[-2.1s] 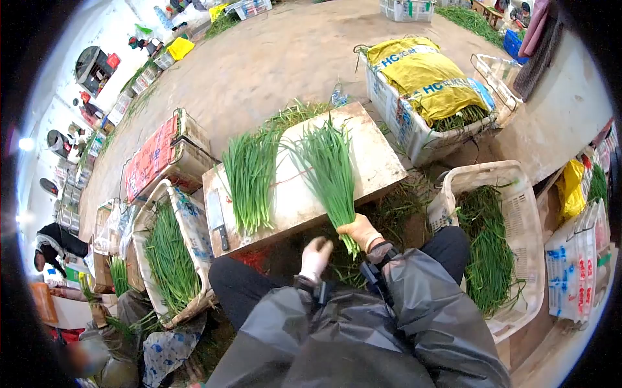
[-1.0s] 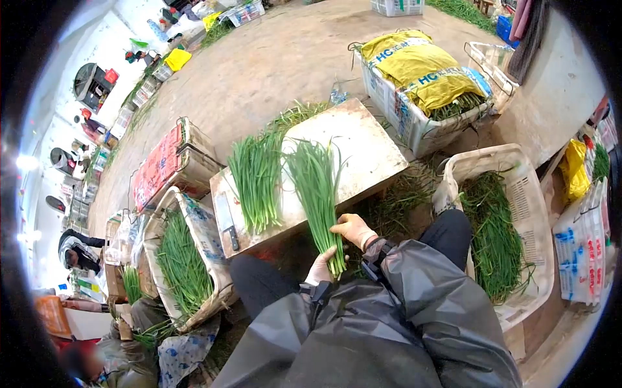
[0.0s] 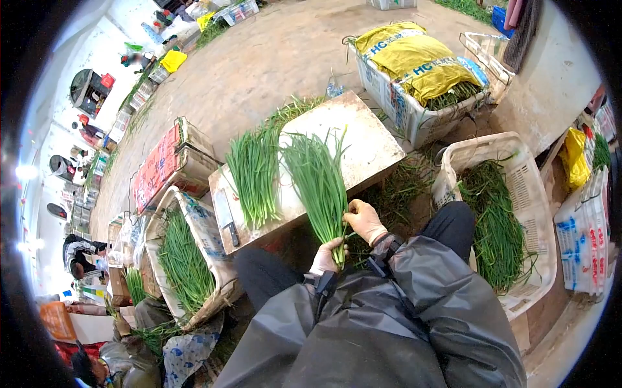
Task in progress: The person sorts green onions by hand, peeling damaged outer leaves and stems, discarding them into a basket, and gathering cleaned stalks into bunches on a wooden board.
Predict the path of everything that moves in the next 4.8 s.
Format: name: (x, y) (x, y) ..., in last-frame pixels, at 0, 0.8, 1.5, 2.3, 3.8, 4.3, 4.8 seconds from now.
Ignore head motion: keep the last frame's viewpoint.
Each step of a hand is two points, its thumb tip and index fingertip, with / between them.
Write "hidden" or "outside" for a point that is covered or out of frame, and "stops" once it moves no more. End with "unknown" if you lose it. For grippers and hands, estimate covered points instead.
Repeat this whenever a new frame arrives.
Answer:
bunch of cleaned green onions: (321, 194) (317, 194) (352, 201) (347, 206) (328, 195) (226, 124) (254, 171)
left hand: (340, 239)/(341, 238) (339, 238)/(340, 238) (347, 267)/(348, 257) (342, 267)/(344, 259) (328, 257)/(326, 238) (243, 177)/(242, 168) (256, 204)/(258, 204)
right hand: (346, 214)/(350, 211) (368, 191)/(368, 188) (366, 179)/(368, 175) (394, 163)/(392, 162) (377, 132)/(380, 133) (384, 130)/(388, 132) (376, 154)/(378, 154)

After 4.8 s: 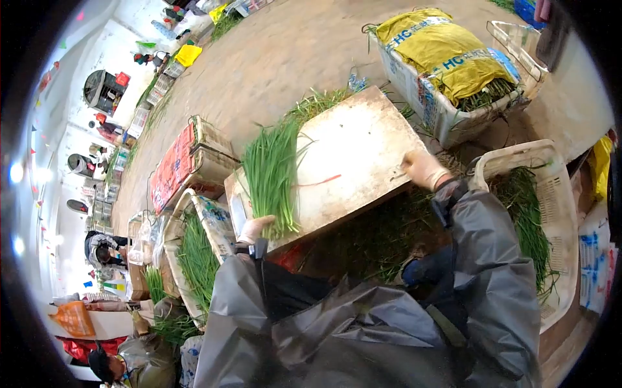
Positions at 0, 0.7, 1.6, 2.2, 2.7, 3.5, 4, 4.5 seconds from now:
small handful of loose green onion leaves: hidden hidden hidden (530, 199) (531, 193) (488, 184) (408, 196) (434, 201)
left hand: (272, 216)/(274, 215) (279, 210)/(263, 191) (281, 219)/(266, 207) (294, 223)/(281, 208) (297, 228)/(285, 212) (433, 178)/(437, 174) (366, 168)/(373, 165) (439, 211)/(438, 212)
right hand: (403, 164)/(405, 163) (517, 193)/(518, 181) (539, 216)/(537, 217) (522, 216)/(527, 203) (529, 200)/(532, 196) (493, 197)/(493, 183) (466, 187)/(448, 167) (448, 207)/(438, 208)

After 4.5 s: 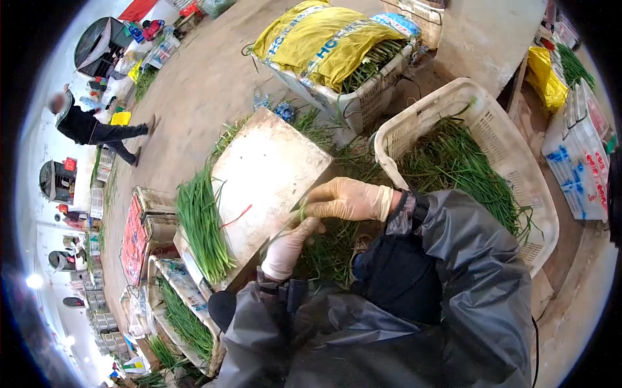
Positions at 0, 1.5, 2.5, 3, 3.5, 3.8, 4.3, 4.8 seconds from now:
large bunch of untrimmed green onions: hidden (476, 167) (460, 165) (453, 168) (474, 171) (488, 179) (481, 183) (482, 198)
left hand: (314, 217)/(320, 217) (316, 181)/(314, 182) (318, 177)/(315, 179) (316, 177)/(312, 180) (317, 180)/(312, 180) (315, 184)/(312, 182) (372, 164)/(370, 153) (488, 222)/(490, 195)
right hand: (308, 215)/(307, 216) (438, 151)/(446, 135) (442, 152)/(447, 135) (441, 159)/(442, 143) (487, 139)/(489, 114) (503, 154)/(500, 125) (499, 169)/(491, 136) (485, 208)/(481, 172)

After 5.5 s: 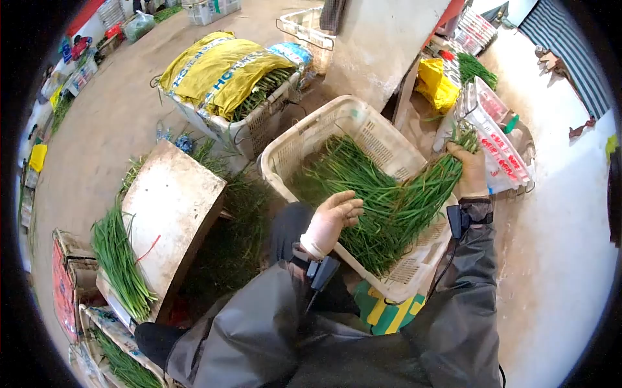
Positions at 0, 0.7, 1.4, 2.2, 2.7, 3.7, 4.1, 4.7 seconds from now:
large bunch of untrimmed green onions: (426, 192) (229, 188) (193, 273) (187, 196) (162, 207) (172, 209) (165, 211) (162, 204)
left hand: (350, 202)/(353, 193) (179, 235)/(163, 191) (135, 261)/(131, 251) (207, 292)/(203, 283) (164, 268)/(185, 261) (184, 247)/(195, 247) (193, 242)/(193, 237) (194, 241)/(198, 237)
right hand: (449, 145)/(451, 133) (255, 130)/(263, 69) (156, 255)/(141, 217) (143, 175)/(137, 143) (192, 255)/(184, 256) (218, 209)/(236, 208) (184, 224)/(189, 227) (186, 218)/(198, 199)

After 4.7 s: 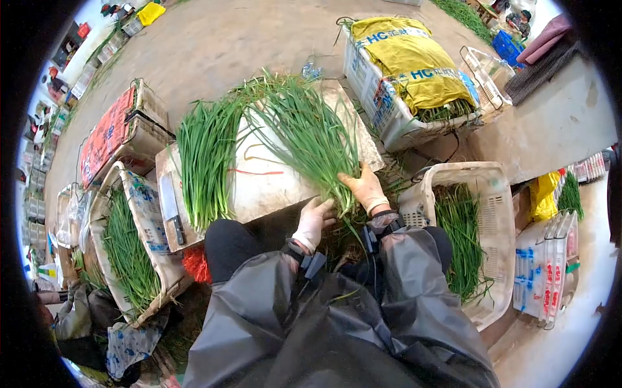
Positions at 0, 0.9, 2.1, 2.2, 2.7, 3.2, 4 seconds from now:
small bunch of green onion stalks: hidden (284, 178) (272, 197) (271, 199) (247, 235) (265, 212) (296, 209)
left hand: (330, 200)/(331, 197) (308, 228)/(300, 230) (282, 244)/(281, 240) (284, 248)/(281, 245) (265, 285)/(264, 277) (285, 267)/(284, 257) (301, 255)/(302, 254)
right hand: (341, 174)/(356, 164) (314, 200)/(319, 185) (327, 281)/(328, 275) (321, 261)/(324, 256) (318, 190)/(312, 191) (310, 252)/(314, 249) (296, 246)/(299, 243)

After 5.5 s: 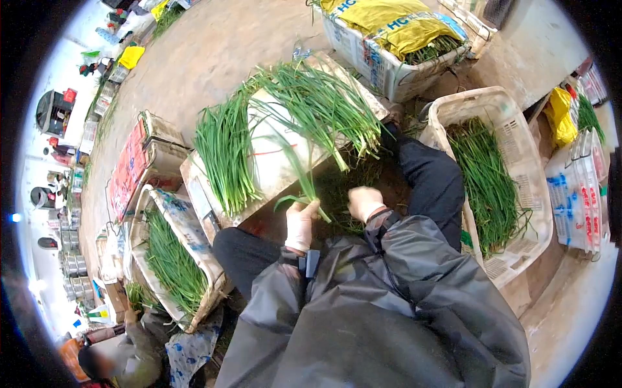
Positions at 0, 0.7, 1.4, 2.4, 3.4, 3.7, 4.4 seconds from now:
small bunch of green onion stalks: (301, 175) (275, 177) (296, 161) (296, 143) (291, 155) (292, 160) (299, 160)
left hand: (317, 200)/(316, 200) (295, 195)/(294, 190) (300, 182)/(312, 184) (308, 174)/(319, 174) (311, 195)/(313, 188) (318, 202)/(316, 194) (310, 191)/(315, 191)
right hand: (353, 203)/(355, 200) (357, 197)/(364, 196) (319, 203)/(314, 196) (316, 190)/(317, 206) (316, 198)/(325, 199) (311, 187)/(316, 182) (319, 216)/(326, 218)

